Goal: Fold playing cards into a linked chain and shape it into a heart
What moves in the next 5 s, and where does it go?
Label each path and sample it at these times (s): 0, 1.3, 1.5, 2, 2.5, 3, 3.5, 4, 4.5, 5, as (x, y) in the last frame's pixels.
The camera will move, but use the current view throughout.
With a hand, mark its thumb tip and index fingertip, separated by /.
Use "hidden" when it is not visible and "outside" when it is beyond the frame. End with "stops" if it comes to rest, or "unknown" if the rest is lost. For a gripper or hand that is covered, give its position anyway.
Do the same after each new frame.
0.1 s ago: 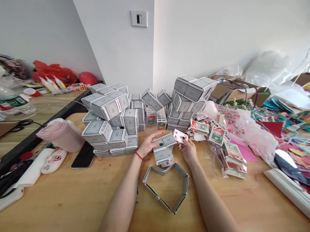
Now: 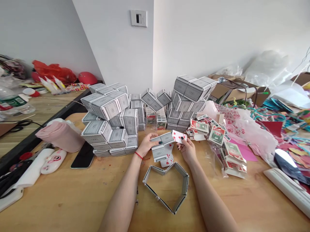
red hearts playing card: (179, 137) (178, 140) (177, 140) (177, 141) stops
left hand: (160, 143)/(159, 136) (156, 138)/(154, 132) (156, 138)/(154, 133) (160, 141)/(155, 134) stops
right hand: (182, 139)/(182, 139) (180, 141)/(181, 142) (179, 142)/(181, 144) (178, 143)/(181, 143) (177, 143)/(182, 145) (177, 144)/(180, 145) (176, 143)/(179, 146) (175, 144)/(178, 146) (174, 145)/(176, 146) (172, 145)/(175, 145)

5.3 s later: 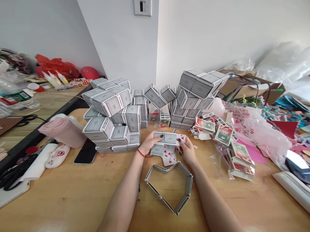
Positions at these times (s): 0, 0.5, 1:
chain of folded playing cards: (168, 140) (179, 132) (171, 145)
left hand: (162, 137)/(162, 133) (153, 130)/(169, 138) (155, 134)/(162, 127)
right hand: (180, 140)/(180, 141) (197, 138)/(194, 144) (193, 140)/(184, 141)

